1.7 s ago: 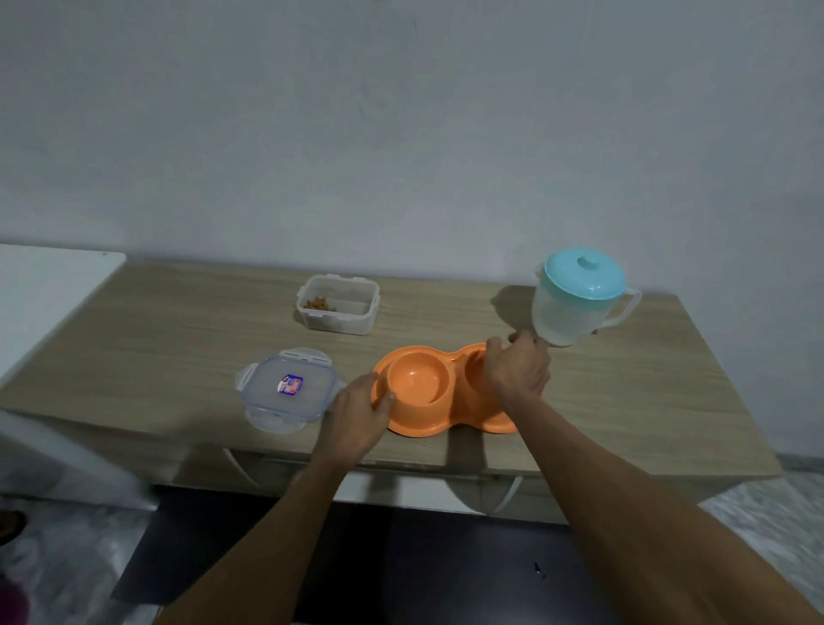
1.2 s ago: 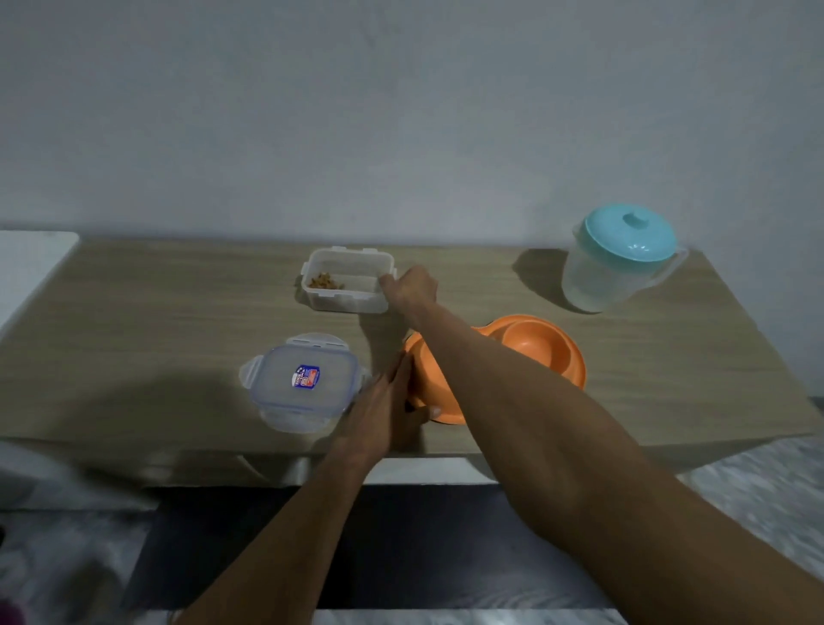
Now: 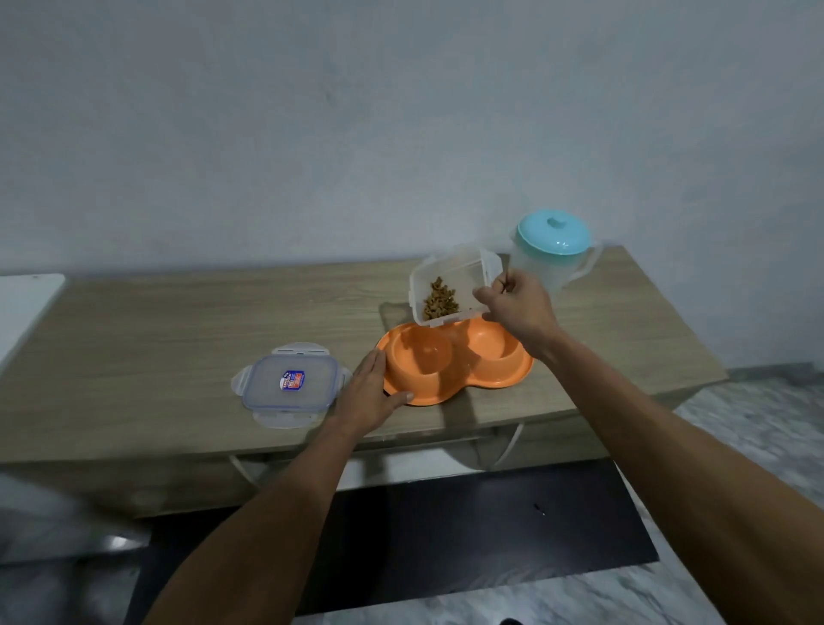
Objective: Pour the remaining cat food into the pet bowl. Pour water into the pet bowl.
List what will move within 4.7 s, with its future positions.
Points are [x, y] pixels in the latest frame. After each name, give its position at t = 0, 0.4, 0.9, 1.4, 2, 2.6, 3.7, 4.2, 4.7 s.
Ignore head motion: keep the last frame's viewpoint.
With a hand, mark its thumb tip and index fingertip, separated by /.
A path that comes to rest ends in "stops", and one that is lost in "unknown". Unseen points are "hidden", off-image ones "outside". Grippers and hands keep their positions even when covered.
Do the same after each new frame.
clear plastic food box: [453, 286] [447, 304] [438, 313] [432, 317] [449, 294] [347, 296] [336, 302] stops
left hand: [416, 394]/[387, 348] [415, 395]/[391, 351] [414, 395]/[390, 347] [412, 394]/[386, 348] [415, 394]/[392, 353] [412, 394]/[388, 342] [417, 396]/[393, 345] [472, 370]/[445, 322] [467, 367]/[450, 322]
right hand: [476, 290]/[493, 297] [461, 324]/[481, 319] [452, 348]/[469, 334] [446, 352]/[459, 334] [463, 300]/[486, 297] [366, 291]/[380, 301] [464, 291]/[463, 304] [603, 273]/[593, 285] [598, 230]/[576, 253]

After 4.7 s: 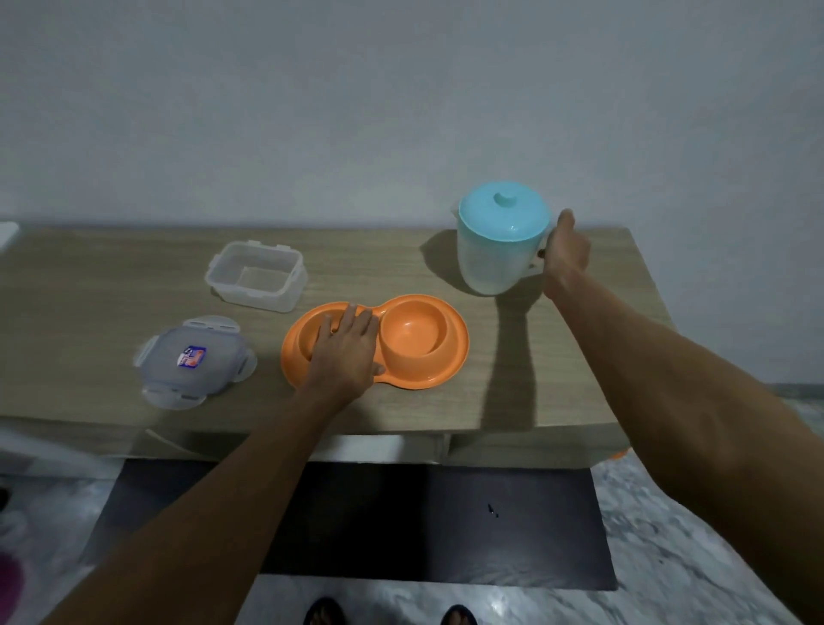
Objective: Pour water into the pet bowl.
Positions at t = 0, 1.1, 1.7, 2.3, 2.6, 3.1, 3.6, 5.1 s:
water pitcher with blue lid: [500, 237] [490, 289] [484, 299] [486, 299] [484, 298] [486, 294] [489, 294] [488, 238]
right hand: [568, 209]/[541, 237] [520, 229]/[540, 266] [507, 245]/[527, 277] [503, 245]/[520, 276] [501, 243]/[514, 274] [503, 238]/[516, 271] [511, 241]/[527, 270] [531, 223]/[531, 237]

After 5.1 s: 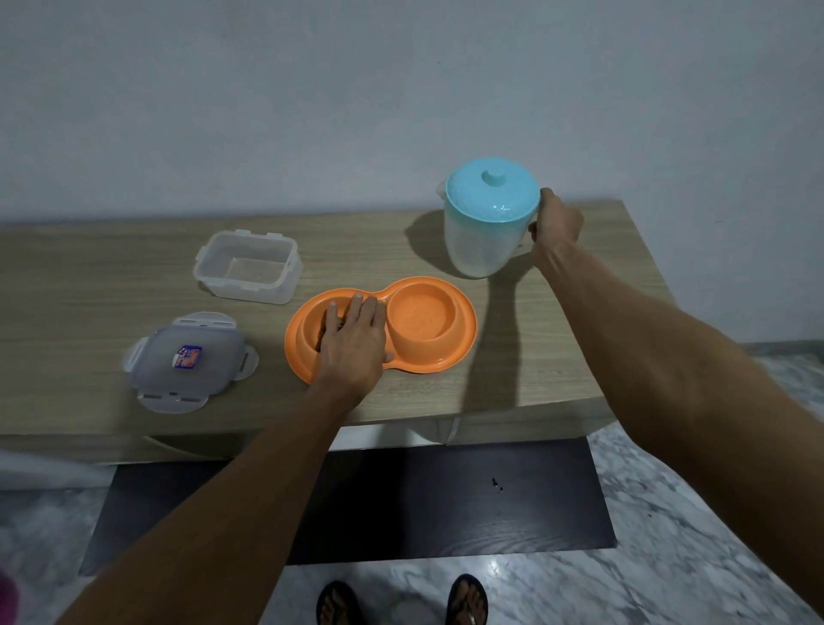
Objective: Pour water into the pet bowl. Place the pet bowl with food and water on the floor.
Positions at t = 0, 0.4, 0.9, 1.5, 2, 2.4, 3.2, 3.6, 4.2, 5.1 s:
orange double pet bowl: [382, 330] [382, 330] [384, 329] [388, 330] [394, 336] [466, 344] outside outside [791, 355] [650, 401]
left hand: [391, 348]/[378, 295] [390, 352]/[377, 296] [332, 325]/[282, 318] [313, 324]/[294, 337] [320, 331]/[304, 340] [393, 336]/[372, 339] [819, 423]/[765, 422] outside [807, 336]/[790, 340] [653, 396]/[645, 399]
right hand: [533, 199]/[534, 213] [567, 219]/[545, 237] [470, 293]/[483, 310] [447, 309]/[459, 322] [453, 321]/[477, 332] [546, 346]/[559, 362] outside outside outside [716, 402]/[716, 401]

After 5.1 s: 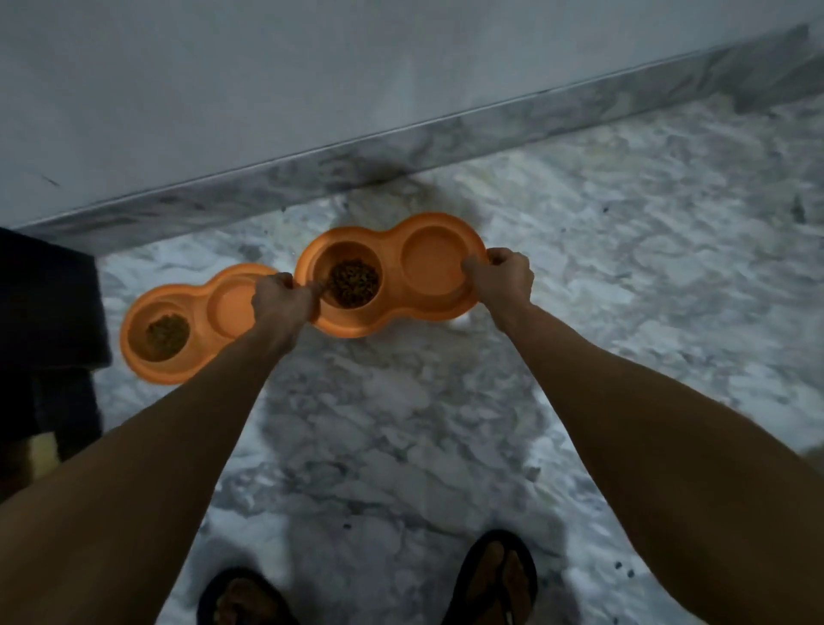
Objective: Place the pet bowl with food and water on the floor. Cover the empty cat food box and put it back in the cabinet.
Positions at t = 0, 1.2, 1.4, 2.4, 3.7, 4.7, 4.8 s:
orange double pet bowl: [391, 273] [377, 311] stops
left hand: [323, 280]/[306, 291] [309, 276]/[271, 282] [217, 197]/[174, 221] unknown
right hand: [464, 261]/[471, 259] [449, 248]/[468, 242] [398, 149]/[431, 146] unknown

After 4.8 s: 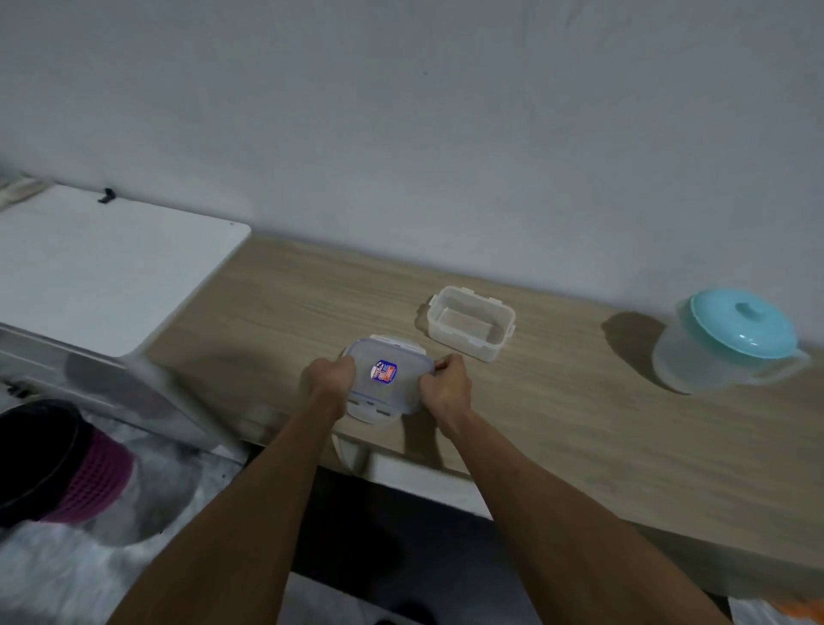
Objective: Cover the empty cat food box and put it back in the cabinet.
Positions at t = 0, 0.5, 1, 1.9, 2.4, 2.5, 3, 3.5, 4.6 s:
clear plastic food box: [470, 323] [470, 323] [470, 323] [470, 323] [470, 323] [470, 323] [468, 322] [468, 322] [441, 492]
clear clip lid with sticker: [384, 374] [440, 305] [470, 311] [466, 313] [467, 313] [467, 313] [471, 311] [471, 312] [444, 481]
left hand: [350, 361]/[339, 376] [416, 288]/[398, 294] [439, 300]/[421, 301] [435, 302]/[419, 296] [435, 301]/[420, 297] [434, 301]/[420, 297] [435, 301]/[432, 301] [434, 303]/[434, 311] [383, 472]/[389, 484]
right hand: [431, 383]/[433, 371] [489, 315]/[492, 303] [519, 318]/[515, 308] [449, 347]/[474, 288] [453, 346]/[472, 287] [453, 345]/[473, 284] [454, 328]/[515, 310] [457, 327]/[502, 320] [425, 534]/[491, 494]

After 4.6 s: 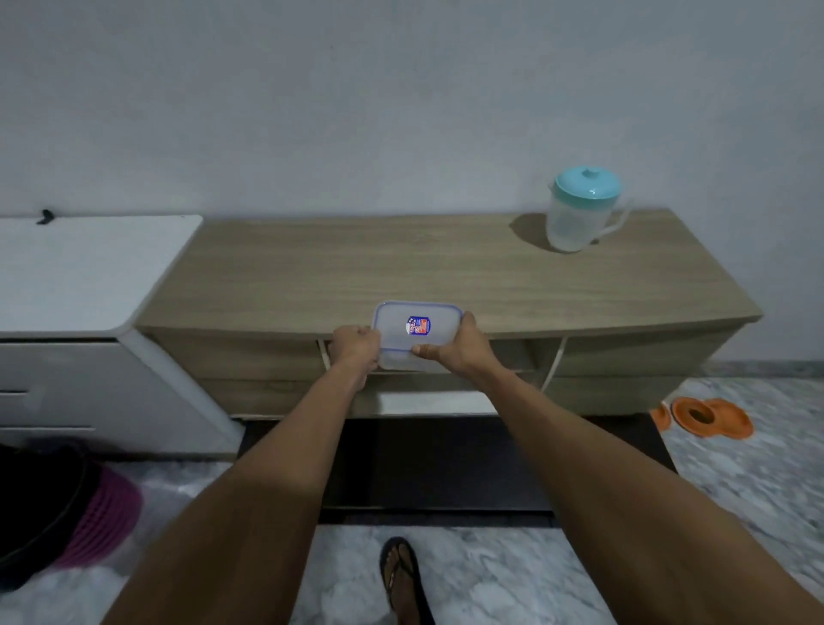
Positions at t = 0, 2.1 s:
left hand: [371, 334]/[378, 340] [363, 349]/[355, 354]
right hand: [411, 349]/[451, 323] [388, 352]/[393, 356]

